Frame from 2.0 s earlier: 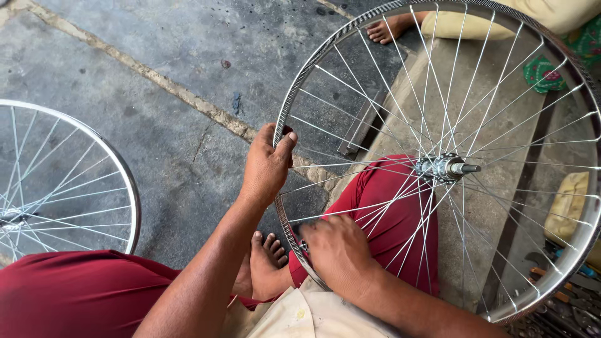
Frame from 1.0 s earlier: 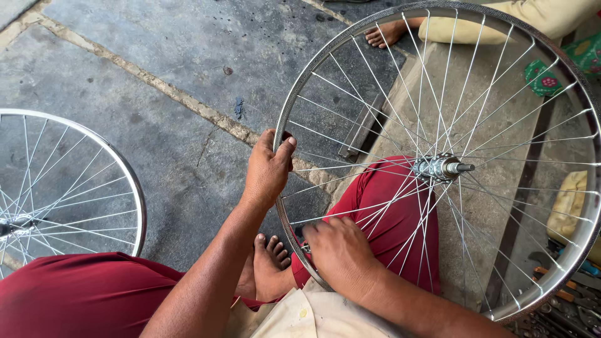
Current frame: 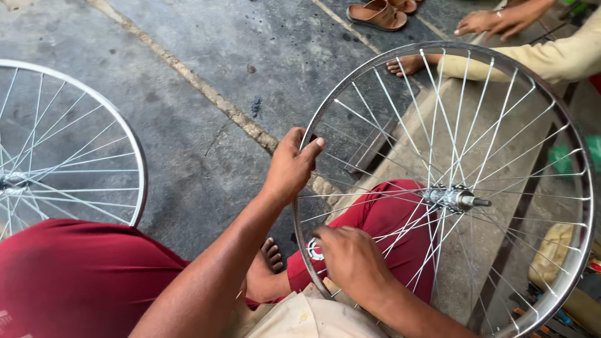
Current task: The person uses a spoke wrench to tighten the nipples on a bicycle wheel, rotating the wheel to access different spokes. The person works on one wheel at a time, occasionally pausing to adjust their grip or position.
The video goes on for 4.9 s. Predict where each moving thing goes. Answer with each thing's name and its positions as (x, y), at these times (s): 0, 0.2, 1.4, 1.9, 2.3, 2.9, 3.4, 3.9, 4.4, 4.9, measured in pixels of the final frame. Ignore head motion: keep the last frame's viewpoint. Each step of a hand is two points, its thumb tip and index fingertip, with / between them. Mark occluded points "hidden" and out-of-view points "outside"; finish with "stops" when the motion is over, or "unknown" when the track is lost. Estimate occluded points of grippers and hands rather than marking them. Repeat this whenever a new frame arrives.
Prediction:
round metal spoke wrench: (316, 249) (322, 250) (327, 252) (322, 247) (320, 216) (304, 231) (302, 232) (309, 236) (317, 239) (324, 243)
left hand: (323, 139)/(315, 140) (328, 140)/(319, 144) (335, 140)/(323, 141) (327, 141)/(317, 144) (314, 145)/(307, 148) (314, 147)/(308, 150) (314, 149)/(310, 151) (317, 141)/(315, 139) (329, 140)/(322, 142) (333, 140)/(324, 141)
right hand: (320, 244)/(319, 232) (328, 260)/(326, 235) (329, 269)/(330, 236) (331, 268)/(323, 248) (330, 226)/(320, 212) (309, 230)/(310, 216) (311, 230)/(309, 215) (327, 276)/(316, 252) (343, 247)/(334, 228) (326, 253)/(321, 223)

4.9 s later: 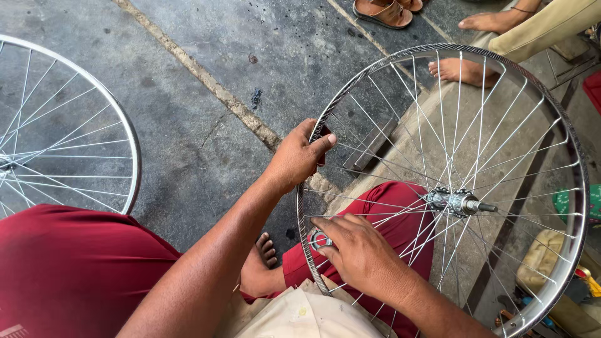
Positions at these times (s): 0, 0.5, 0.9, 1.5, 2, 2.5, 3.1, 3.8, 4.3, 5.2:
chrome spoked bicycle wheel: (450, 202) (442, 199) (437, 199) (437, 201) (436, 200) (435, 198) (442, 198) (449, 201) (450, 202) (429, 200)
round metal spoke wrench: (321, 241) (312, 243) (306, 245) (296, 247) (295, 245) (305, 255) (308, 237) (316, 238) hidden hidden
left hand: (335, 137)/(325, 138) (327, 138)/(319, 139) (313, 143)/(305, 146) (310, 144)/(302, 146) (310, 143)/(302, 145) (310, 135)/(302, 139) (321, 136)/(314, 138) (331, 136)/(320, 138) (329, 137)/(320, 139) (311, 141)/(305, 141)
right hand: (323, 252)/(319, 221) (326, 276)/(321, 255) (326, 247)/(323, 234) (305, 250)/(304, 231) (305, 244)/(303, 231) (313, 271)/(308, 249) (312, 231)/(313, 224) (316, 252)/(320, 226) (314, 245)/(311, 234) (293, 244)/(294, 223)

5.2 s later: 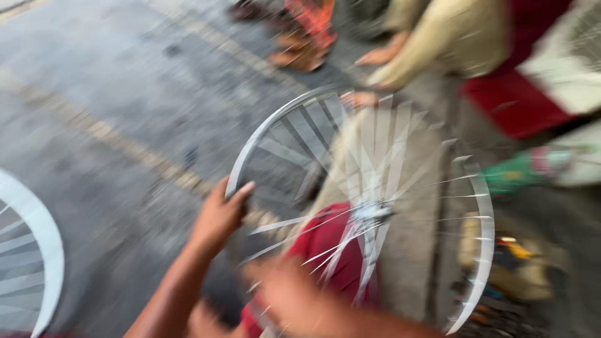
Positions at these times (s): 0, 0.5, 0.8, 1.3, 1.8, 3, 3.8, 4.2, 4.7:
chrome spoked bicycle wheel: (368, 214) (350, 213) (351, 215) (377, 212) (377, 213) (356, 215) (380, 212) stops
round metal spoke wrench: hidden hidden hidden (263, 285) (266, 285) hidden (269, 280) stops
left hand: (251, 186)/(246, 187) (236, 182)/(230, 180) (237, 184)/(233, 178) (255, 179)/(248, 172) (257, 178)/(249, 171) (239, 177)/(238, 178) (266, 175)/(257, 170) (273, 172)/(261, 167) (270, 172)/(259, 167)
right hand: (254, 293)/(252, 271) (273, 249)/(276, 239) (265, 258)/(267, 252) (277, 293)/(268, 280) (277, 302)/(269, 281) (287, 259)/(285, 249) (275, 275)/(270, 265) (285, 276)/(273, 258) (281, 274)/(272, 262)

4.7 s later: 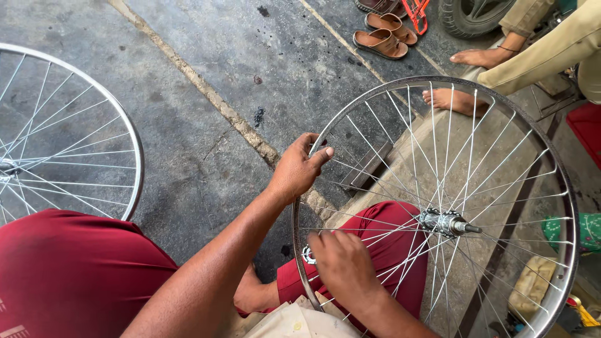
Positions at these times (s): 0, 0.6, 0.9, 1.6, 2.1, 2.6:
round metal spoke wrench: (310, 254) hidden hidden (298, 272) (298, 271) (293, 274)
left hand: (334, 151)/(321, 143) (328, 151)/(319, 146) (318, 152)/(312, 148) stops
right hand: (317, 250)/(313, 236) (321, 302)/(318, 288) (320, 273)/(320, 263) (309, 278)/(305, 259) (308, 285)/(304, 262) (302, 272)/(299, 260)

